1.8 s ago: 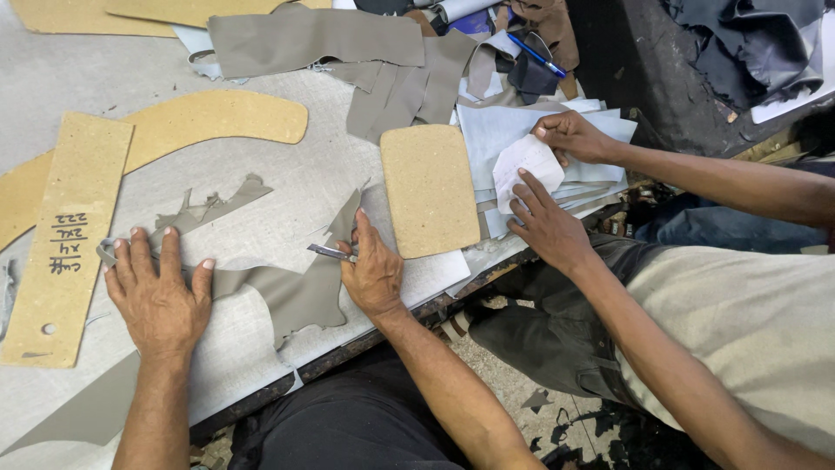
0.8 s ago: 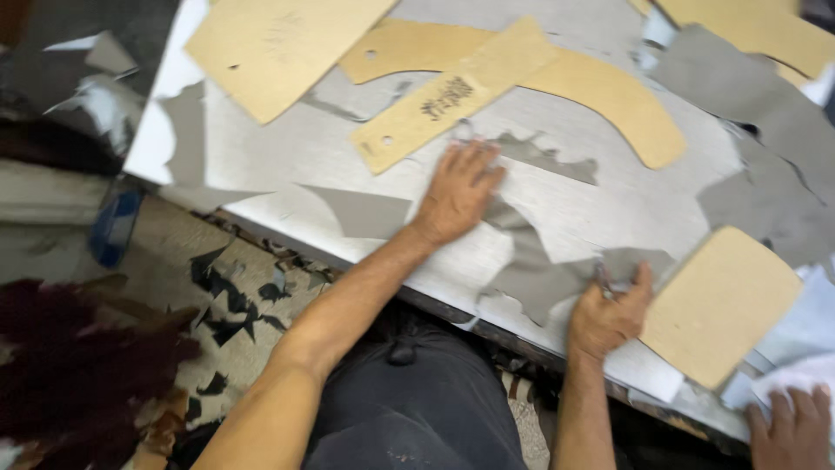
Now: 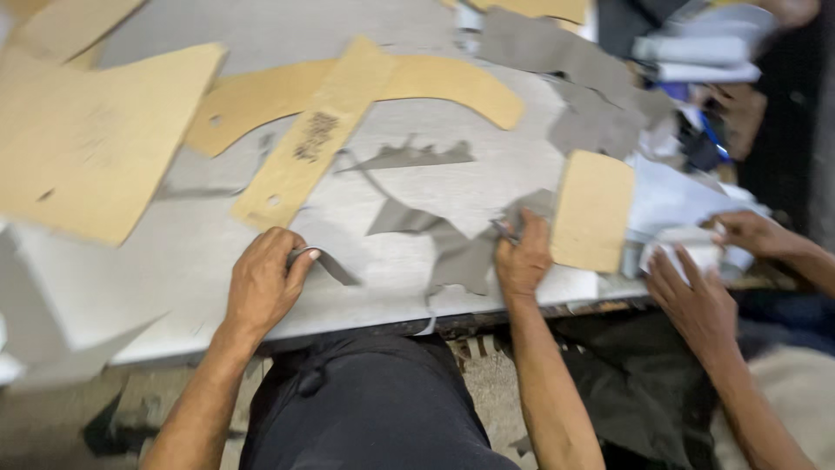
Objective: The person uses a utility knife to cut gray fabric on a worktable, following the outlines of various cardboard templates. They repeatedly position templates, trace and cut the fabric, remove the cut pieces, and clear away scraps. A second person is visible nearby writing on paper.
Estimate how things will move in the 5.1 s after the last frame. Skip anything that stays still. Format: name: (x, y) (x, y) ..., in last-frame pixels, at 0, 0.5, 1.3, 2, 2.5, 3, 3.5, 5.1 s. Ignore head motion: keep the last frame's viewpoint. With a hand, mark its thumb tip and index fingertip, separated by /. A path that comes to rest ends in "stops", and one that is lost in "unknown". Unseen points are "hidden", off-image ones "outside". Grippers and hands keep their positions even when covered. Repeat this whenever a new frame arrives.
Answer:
metal utility knife: (506, 232) (510, 236) hidden hidden (482, 169) (502, 184) (515, 195) (520, 159)
bunch of gray fabric scraps: (457, 255) (452, 253) (456, 250) (448, 244) (304, 201) (298, 175) (258, 51) (289, 233)
pointed gray fabric scrap: (320, 261) (424, 186) hidden hidden hidden hidden hidden hidden
ragged gray scrap with pale blue back: (26, 313) (26, 313) (26, 313) (26, 313) (26, 313) (26, 313) (26, 313) (258, 199)
long cardboard cuff template: (314, 134) (314, 134) (314, 134) (314, 134) (311, 120) (317, 106) (45, 11) (45, 11)
left hand: (317, 255)/(303, 250) (397, 182)/(397, 173) (436, 267)/(445, 257) (441, 274)/(446, 234) (301, 220)/(291, 189) (298, 185)/(288, 164) (255, 80)/(252, 41) (270, 267)/(281, 246)
right hand: (509, 225)/(523, 211) (517, 230)/(538, 217) (468, 259)/(472, 237) (453, 241)/(448, 217) (485, 160)/(489, 159) (502, 172)/(511, 170) (511, 179)/(520, 185) (518, 164)/(523, 159)

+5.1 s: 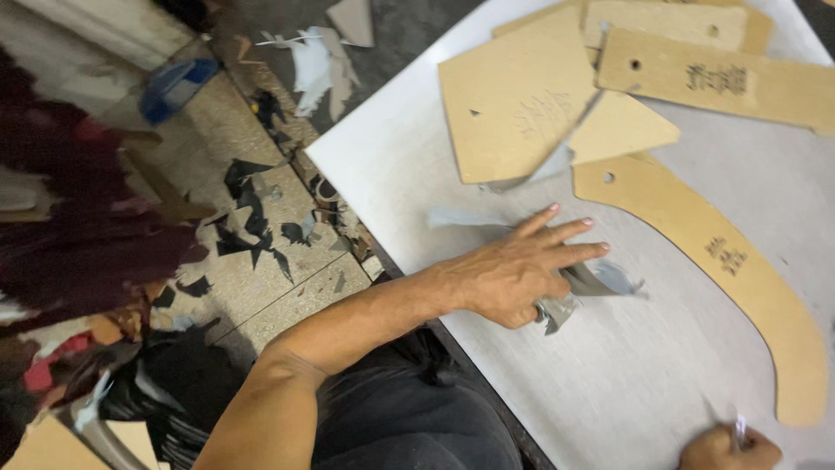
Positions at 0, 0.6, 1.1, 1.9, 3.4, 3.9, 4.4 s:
metal utility knife: (740, 432) (720, 441) (716, 442) (715, 448) hidden hidden (733, 417)
bunch of gray fabric scraps: (558, 303) (543, 291) (446, 210) (452, 239) (547, 303) (353, 57) (362, 44)
ragged gray scrap with pale blue back: (581, 268) (596, 300) (582, 289) (550, 258) hidden hidden hidden
small pile of gray and pale blue offcuts: (324, 59) (324, 59) (324, 59) (324, 59) (324, 59) (330, 35) (357, 34)
left hand: (516, 302)/(539, 300) (543, 282)/(551, 269) (459, 230)/(468, 213) (446, 236)/(462, 213) (552, 327)/(568, 332) (336, 57)/(325, 24) (348, 46)/(371, 9)
right hand: (732, 433)/(742, 435) (722, 440)/(727, 442) (717, 446)/(720, 444) (714, 457)/(720, 453) unknown

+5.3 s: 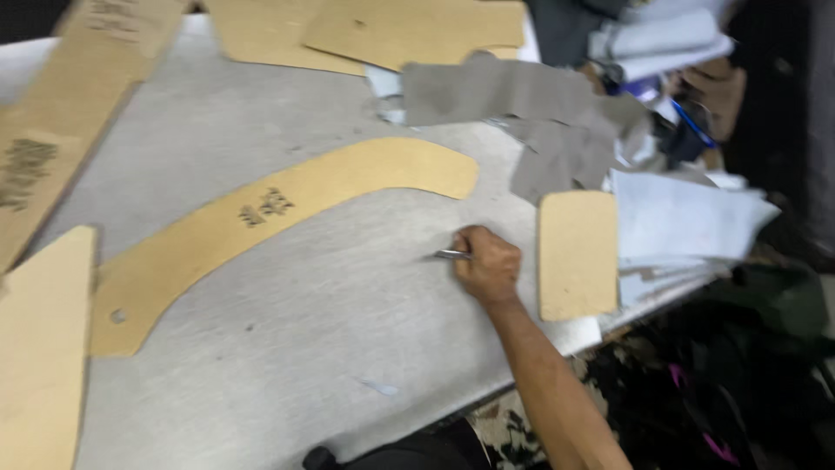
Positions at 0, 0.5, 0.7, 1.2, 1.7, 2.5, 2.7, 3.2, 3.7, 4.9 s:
metal utility knife: (451, 255) (434, 253) (443, 247) (447, 232) (430, 203) (428, 211) (439, 207) (447, 225) (361, 371) hidden
wide angular cardboard template: (39, 352) outside outside outside outside stops
thin gray and pale blue fabric scrap: outside outside outside outside outside (215, 469) (231, 455) (205, 469) (163, 467) outside
right hand: (460, 236)/(464, 237) (455, 237)/(457, 240) (457, 235)/(460, 234) (457, 223)/(459, 222) (440, 209)/(439, 203) (437, 213)/(438, 209) (442, 207)/(446, 205) (443, 235)/(452, 230) (353, 383)/(361, 369) unknown

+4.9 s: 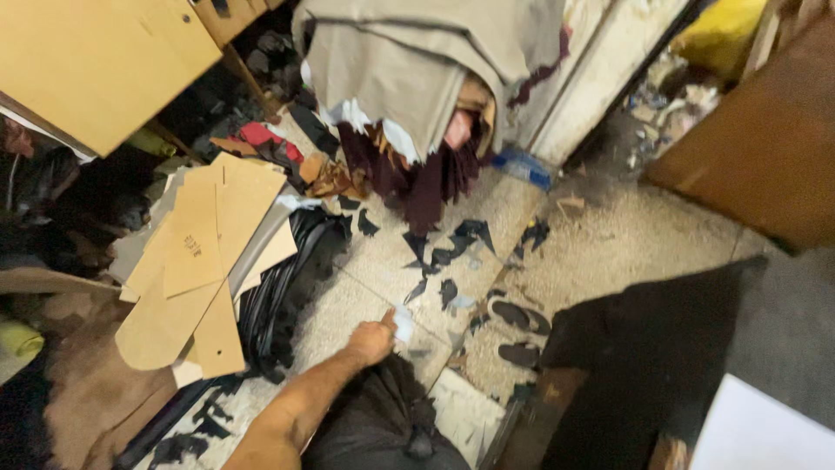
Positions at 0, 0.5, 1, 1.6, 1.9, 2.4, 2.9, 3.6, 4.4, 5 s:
thin gray and pale blue fabric scrap: (402, 324) (442, 212) hidden hidden hidden hidden hidden hidden hidden hidden
large gray fabric sheet: (431, 33) (431, 33) (434, 33) (477, 233) (509, 282) (503, 331) outside outside outside outside
left hand: (395, 334)/(394, 329) (405, 209)/(410, 205) (370, 1)/(383, 16) (477, 228)/(482, 246) (500, 245)/(496, 263) (574, 320)/(527, 296) outside (734, 454)/outside (594, 444)/(594, 440) outside

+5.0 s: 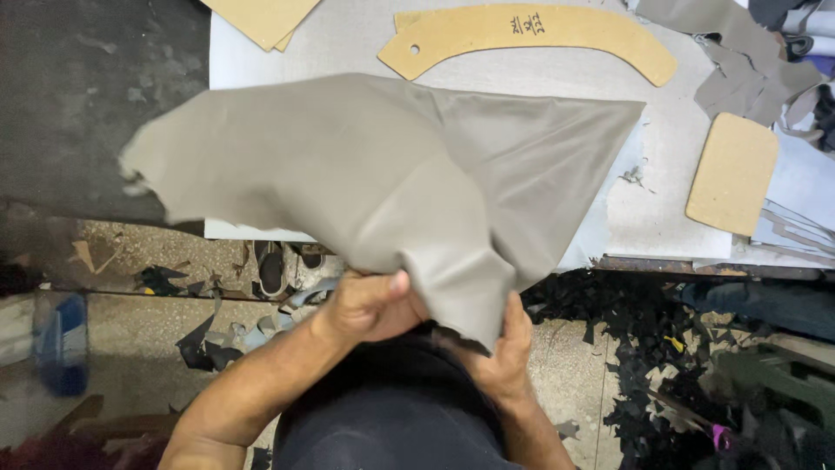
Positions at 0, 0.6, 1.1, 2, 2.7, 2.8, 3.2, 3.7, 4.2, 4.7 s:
metal utility knife: hidden hidden hidden (659, 266) (643, 226) (676, 210) (658, 164) (676, 155) (624, 194) (753, 112)
large gray fabric sheet: (404, 189) (574, 286) outside (433, 175) (408, 188) (417, 186) (420, 184) (455, 184) (416, 187) (467, 169)
left hand: (389, 283)/(427, 257) (425, 292)/(433, 272) outside (222, 281)/(215, 263) (213, 326)/(198, 310) (217, 285)/(193, 272) (357, 197)/(323, 156) (336, 159)/(310, 123) (292, 117)/(277, 115) (265, 44)/(248, 44)
right hand: (469, 321)/(489, 289) (702, 258)/(710, 231) (822, 193)/(819, 160) (642, 265)/(639, 256) (625, 232)/(629, 233) (645, 207)/(645, 204) (633, 168)/(638, 166) (657, 156)/(674, 150) (609, 206)/(621, 197) (735, 118)/(756, 111)

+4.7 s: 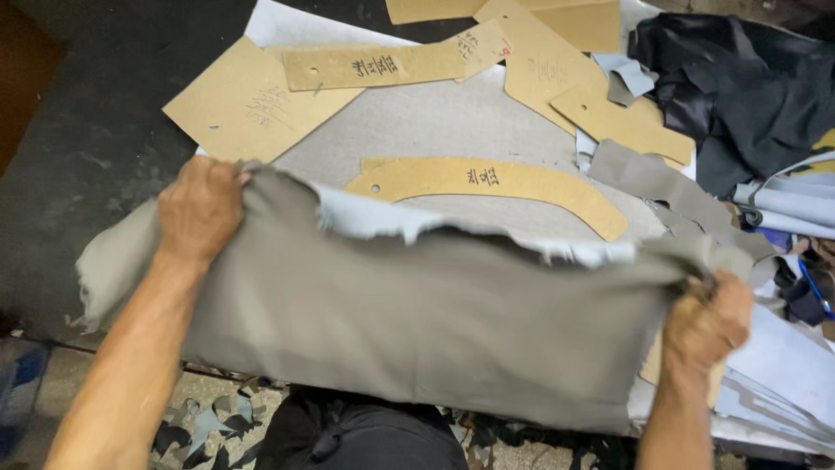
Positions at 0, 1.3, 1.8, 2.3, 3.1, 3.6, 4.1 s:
curved cardboard template: (483, 176) (483, 176) (497, 158) (503, 157) (504, 148) stops
large gray fabric sheet: (404, 313) (390, 291) (384, 299) stops
large rectangular cardboard template: (450, 8) hidden hidden hidden outside outside outside
left hand: (243, 176)/(226, 177) (453, 299)/(451, 252) (445, 231)/(450, 188) (454, 183)/(460, 154) outside outside (322, 10)/outside
right hand: (689, 286)/(709, 283) (509, 353)/(525, 314) (519, 262)/(541, 223) (533, 278)/(565, 240) (529, 280)/(563, 240) (529, 277)/(562, 239) (522, 275)/(559, 237)

